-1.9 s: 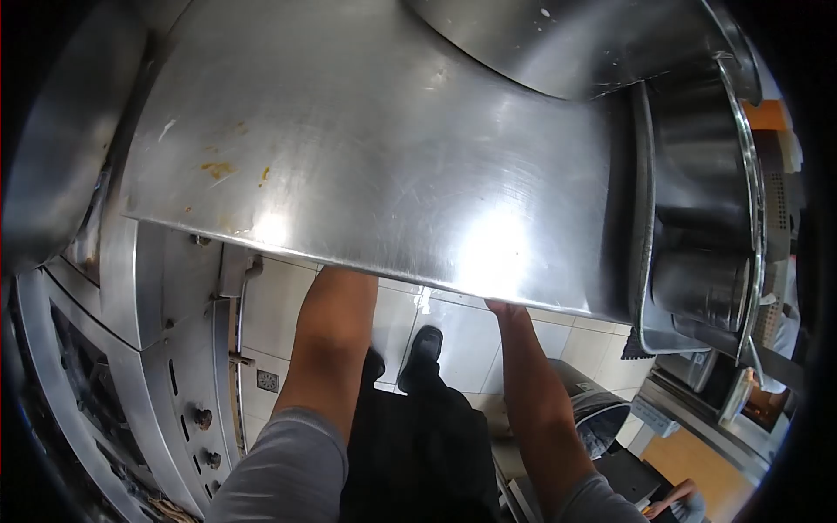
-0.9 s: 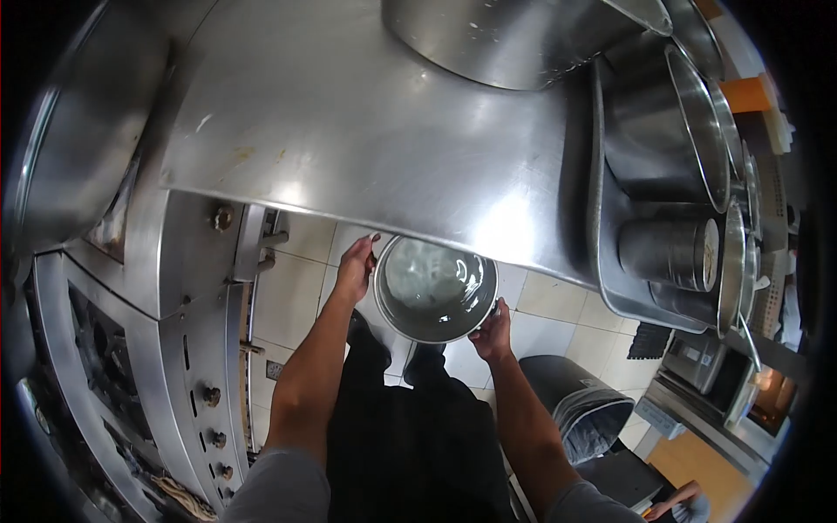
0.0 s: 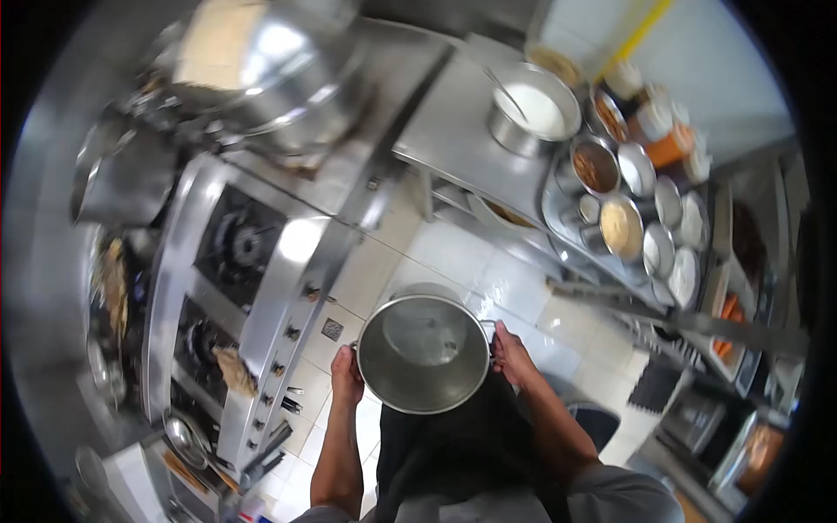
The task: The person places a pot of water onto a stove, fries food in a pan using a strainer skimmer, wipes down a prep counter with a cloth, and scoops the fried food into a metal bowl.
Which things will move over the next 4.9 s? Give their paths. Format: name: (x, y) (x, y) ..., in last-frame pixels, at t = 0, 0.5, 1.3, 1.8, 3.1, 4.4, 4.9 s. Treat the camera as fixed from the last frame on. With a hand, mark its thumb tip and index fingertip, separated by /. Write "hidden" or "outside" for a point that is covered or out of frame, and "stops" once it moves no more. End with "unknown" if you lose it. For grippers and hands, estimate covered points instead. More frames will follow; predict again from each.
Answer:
two-handled steel pot of water: (422, 352) (354, 430) outside outside outside hidden (176, 512)
left hand: (345, 344)/(354, 355) (281, 474)/(281, 465) outside outside outside unknown
right hand: (500, 320)/(502, 344) (373, 408)/(396, 430) outside outside outside unknown

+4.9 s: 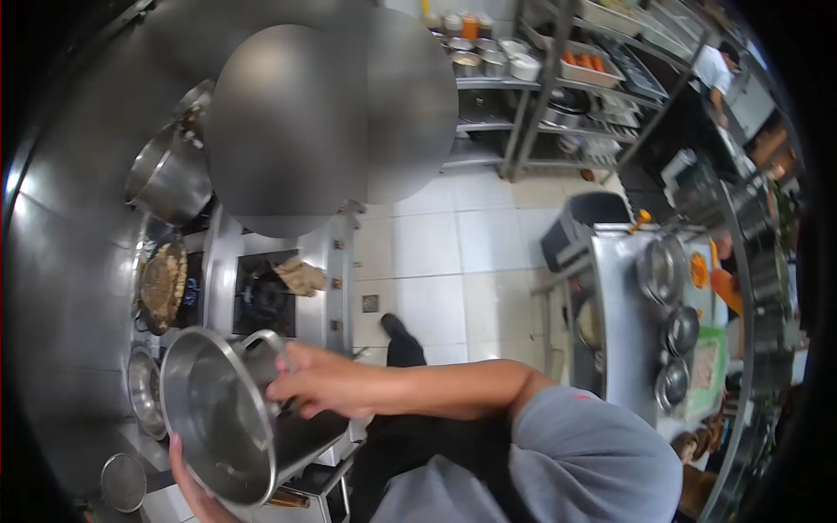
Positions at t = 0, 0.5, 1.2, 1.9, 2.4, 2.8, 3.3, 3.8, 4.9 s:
two-handled steel pot of water: (242, 418) (237, 226) (242, 166) (246, 172) stops
blue stove lighter: hidden hidden hidden hidden hidden hidden (250, 359) (281, 223) outside
left hand: (176, 435)/(191, 423) (193, 239)/(197, 235) (210, 179)/(212, 180) (127, 337)/(125, 332) unknown
right hand: (270, 388)/(281, 371) (281, 183)/(286, 181) (271, 133)/(277, 131) (364, 194)/(363, 203) (348, 237)/(350, 251) (339, 244)/(336, 247) (346, 237)/(350, 249) (454, 238)/(457, 244) (427, 255)/(426, 257)

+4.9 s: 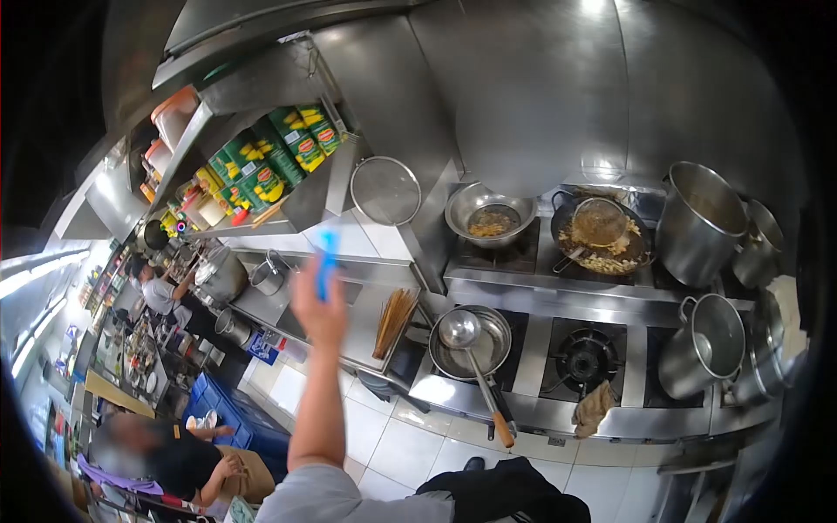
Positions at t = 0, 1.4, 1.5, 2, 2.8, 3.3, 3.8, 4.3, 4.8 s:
blue stove lighter: (326, 265) (270, 217) stops
mesh strainer skimmer: (598, 222) (598, 222) (598, 222) (598, 222) (600, 212) (604, 191) (611, 199) (590, 210) (626, 217)
left hand: (339, 272)/(326, 255) (484, 413)/(487, 407) (473, 405)/(471, 402) (525, 293)/(520, 294) (575, 256)/(576, 262) (571, 242)/(574, 243) (577, 243)/(577, 239) (554, 250)/(554, 244) (576, 249)/(577, 243)
right hand: (572, 517)/(572, 514) (619, 459)/(619, 462) (624, 464)/(624, 467) (625, 505)/(623, 508) outside (624, 491)/(621, 493) (601, 519)/(599, 521) (606, 515)/(604, 516) (608, 514)/(605, 516)

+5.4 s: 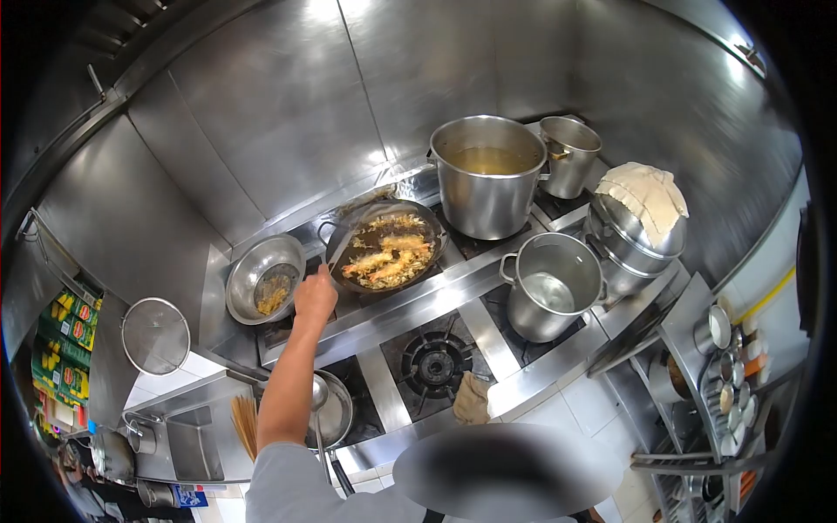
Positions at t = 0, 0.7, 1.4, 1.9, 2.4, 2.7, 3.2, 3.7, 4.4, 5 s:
mesh strainer skimmer: (351, 229) (359, 212) (336, 217) (350, 226) (371, 228) (373, 225) (361, 227) (341, 221) (360, 227) (355, 230)
left hand: (324, 280)/(322, 272) (328, 240)/(338, 222) (319, 286)/(314, 270) (337, 278)/(337, 279) (338, 274)/(343, 279) (338, 272)/(342, 277) (333, 280)/(336, 280) (315, 274)/(319, 275) (331, 274)/(336, 277) (337, 290)/(344, 290)

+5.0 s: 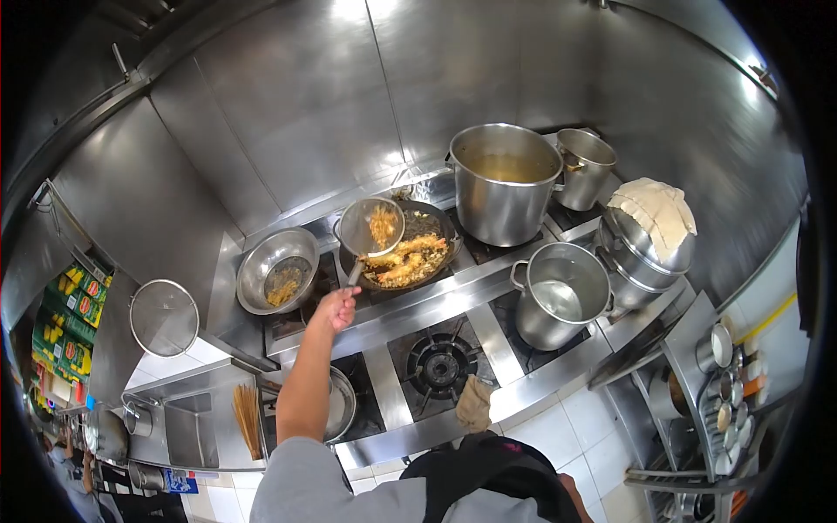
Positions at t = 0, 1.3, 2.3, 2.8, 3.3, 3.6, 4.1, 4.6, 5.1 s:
mesh strainer skimmer: (371, 228) (274, 286) (404, 250) (375, 217) (397, 239) stops
left hand: (351, 285)/(357, 285) (263, 343)/(251, 329) (344, 326)/(348, 311) (366, 293)/(372, 284) (386, 286)/(388, 289) (376, 353)/(383, 349) (466, 522)/(460, 520) outside outside
right hand: (551, 473)/(551, 474) (547, 451)/(546, 454) (550, 476)/(549, 477) (555, 470)/(556, 472) (552, 473)/(554, 475) (555, 464)/(555, 465) (558, 419)/(560, 419) (525, 489)/(530, 484) (476, 492)/(478, 486)

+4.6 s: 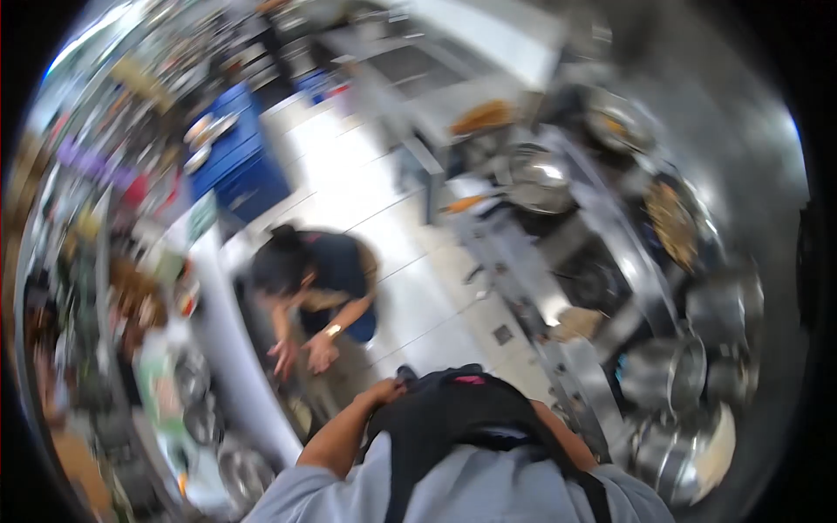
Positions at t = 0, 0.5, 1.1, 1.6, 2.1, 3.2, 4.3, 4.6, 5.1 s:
left hand: (404, 387)/(404, 387) (366, 405)/(367, 409) (400, 441)/(400, 442) (299, 424)/(273, 425) unknown
right hand: (511, 398)/(508, 403) (482, 353)/(485, 353) (465, 328)/(475, 331) (535, 341)/(533, 354) (540, 332)/(538, 342) (539, 333)/(539, 340) (500, 360)/(508, 358) (502, 344)/(507, 337) (487, 327)/(488, 324)

